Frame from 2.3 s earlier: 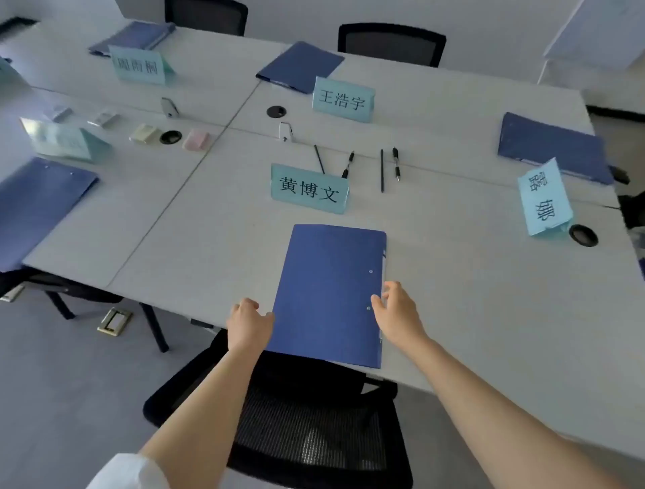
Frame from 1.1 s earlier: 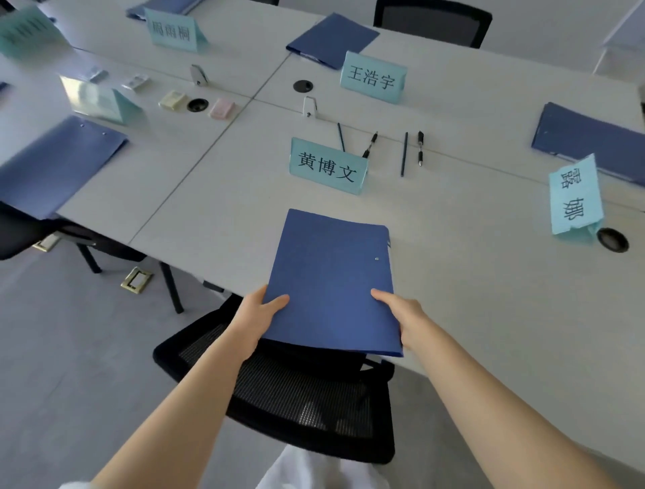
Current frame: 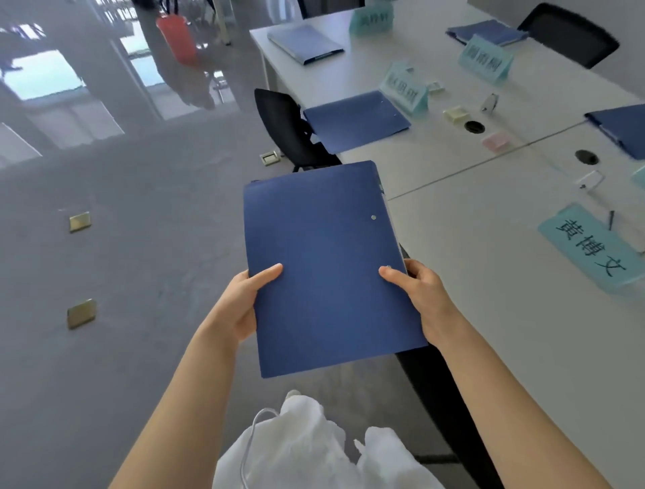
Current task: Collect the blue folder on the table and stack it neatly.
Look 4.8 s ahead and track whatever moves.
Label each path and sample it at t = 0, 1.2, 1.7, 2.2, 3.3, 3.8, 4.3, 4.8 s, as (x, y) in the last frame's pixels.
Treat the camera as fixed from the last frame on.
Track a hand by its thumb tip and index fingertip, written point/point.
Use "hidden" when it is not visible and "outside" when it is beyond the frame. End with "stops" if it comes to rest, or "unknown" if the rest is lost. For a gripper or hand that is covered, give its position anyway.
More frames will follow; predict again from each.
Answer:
blue folder: (328, 267) (249, 100) (240, 75) (249, 77) (236, 64) hidden hidden hidden
blue folder: (356, 121) (356, 121) (356, 121) (358, 118) (292, 64) (239, 58) (195, 54) (185, 33)
left hand: (284, 267)/(290, 267) (227, 93)/(234, 100) (223, 66)/(229, 74) (234, 67)/(238, 75) (232, 44)/(240, 61) (212, 44)/(218, 56) (164, 34)/(172, 39) (151, 9)/(160, 16)
right hand: (379, 268)/(381, 266) (313, 117)/(309, 120) (336, 144)/(338, 160) (340, 137)/(339, 149) (310, 79)/(313, 72) (276, 61)/(275, 54) (234, 47)/(236, 51) (206, 16)/(206, 24)

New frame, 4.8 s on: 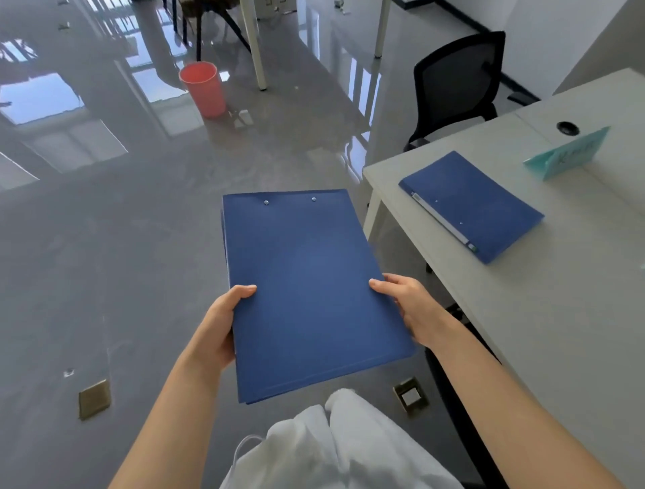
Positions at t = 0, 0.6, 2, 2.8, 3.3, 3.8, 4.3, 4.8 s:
blue folder: (310, 290) (323, 172) (388, 59) (388, 53) (383, 58) (387, 60) (399, 53) (374, 26)
blue folder: (471, 206) (471, 206) (471, 206) (443, 168) (441, 176) (448, 159) (477, 72) (430, 28)
left hand: (258, 287)/(271, 286) (296, 154)/(299, 165) (379, 29)/(380, 36) (383, 23)/(383, 33) (380, 27)/(380, 38) (384, 28)/(383, 40) (394, 20)/(392, 34) outside/(387, 12)
right hand: (370, 282)/(360, 282) (368, 164)/(368, 163) (426, 145)/(432, 157) (409, 130)/(411, 136) (389, 148)/(376, 158) (414, 123)/(413, 135) (425, 50)/(432, 66) (425, 37)/(431, 33)

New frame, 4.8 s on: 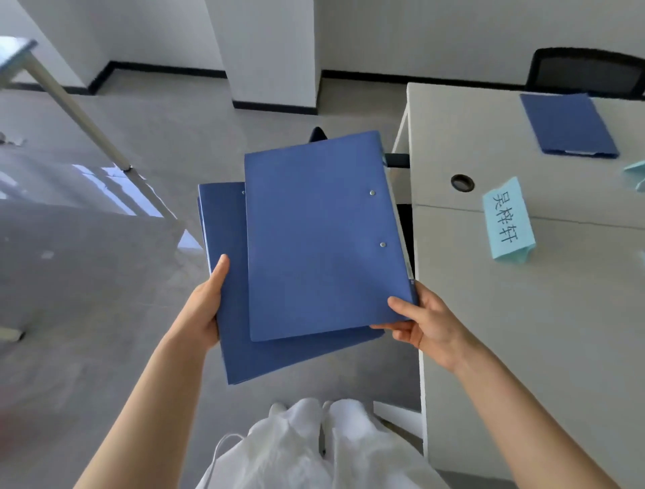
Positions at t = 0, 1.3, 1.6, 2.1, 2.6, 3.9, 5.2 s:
blue folder: (324, 237) (178, 99) (207, 53) (241, 14) outside outside (585, 4)
left hand: (229, 254)/(251, 269) (155, 109)/(166, 118) (184, 64)/(192, 72) (221, 17)/(225, 25) outside outside outside/(588, 0)
right hand: (385, 300)/(382, 284) (230, 109)/(233, 122) (249, 65)/(245, 76) (274, 22)/(276, 39) outside/(325, 11) outside (536, 82)/(542, 97)

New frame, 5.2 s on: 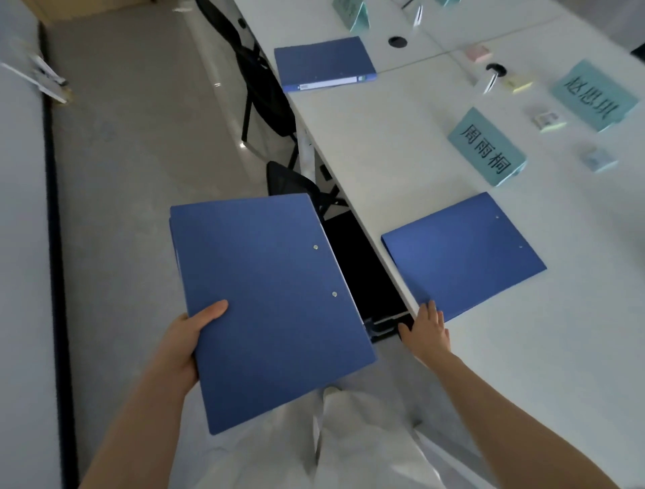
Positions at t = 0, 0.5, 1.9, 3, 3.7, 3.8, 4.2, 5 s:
blue folder: (267, 305) (267, 291) (282, 291) hidden hidden hidden hidden hidden
blue folder: (464, 254) (454, 270) (400, 215) (164, 206) (138, 105) (141, 88) (152, 43) outside
left hand: (230, 305)/(232, 303) (232, 284)/(235, 279) (253, 269)/(261, 275) (94, 214)/(113, 216) (85, 89)/(97, 96) (91, 72)/(102, 79) (108, 23)/(117, 29) outside
right hand: (402, 323)/(427, 303) (423, 342)/(420, 349) (423, 317)/(426, 291) (219, 167)/(228, 174) (165, 77)/(179, 75) (163, 56)/(183, 59) (178, 18)/(193, 25) (245, 31)/(244, 38)

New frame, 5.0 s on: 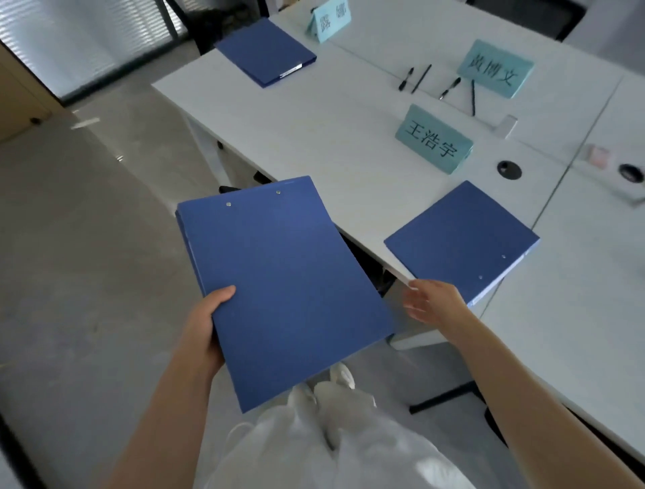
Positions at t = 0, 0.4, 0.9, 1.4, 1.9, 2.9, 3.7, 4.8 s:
blue folder: (279, 285) (304, 252) (318, 250) (315, 252) (254, 248) hidden hidden hidden
blue folder: (463, 242) (462, 246) (459, 249) (461, 226) (341, 232) (154, 251) (76, 154) (48, 36)
left hand: (238, 287)/(248, 282) (268, 247)/(277, 244) (283, 244)/(293, 240) (280, 246)/(289, 243) (256, 233)/(270, 235) (71, 264)/(93, 262) outside/(15, 143) outside
right hand: (413, 286)/(409, 291) (458, 300)/(447, 320) (461, 304)/(453, 311) (484, 277)/(491, 270) (420, 267)/(406, 246) (189, 206)/(183, 200) (89, 107)/(96, 109) outside/(59, 1)

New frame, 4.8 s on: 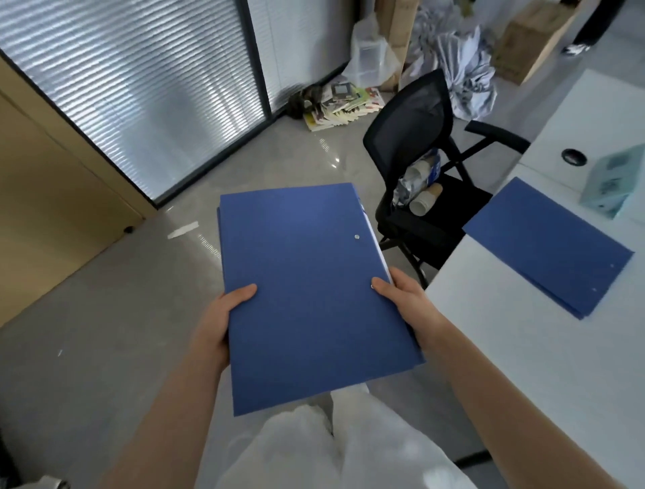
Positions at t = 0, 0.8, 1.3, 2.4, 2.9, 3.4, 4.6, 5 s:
blue folder: (310, 295) (387, 150) (400, 109) (418, 118) (437, 126) (399, 84) hidden hidden
blue folder: (549, 245) (549, 245) (549, 245) (532, 243) (542, 187) (453, 140) (368, 49) (416, 27)
left hand: (259, 288)/(267, 285) (361, 126)/(360, 137) (384, 85)/(389, 92) (408, 92)/(411, 102) (431, 98)/(433, 107) (414, 71)/(417, 87) outside/(354, 19) outside
right hand: (372, 279)/(367, 273) (436, 153)/(428, 160) (463, 213)/(447, 224) (475, 236)/(488, 232) (487, 198)/(508, 193) (469, 157)/(477, 149) (387, 30)/(395, 34) (442, 9)/(450, 8)

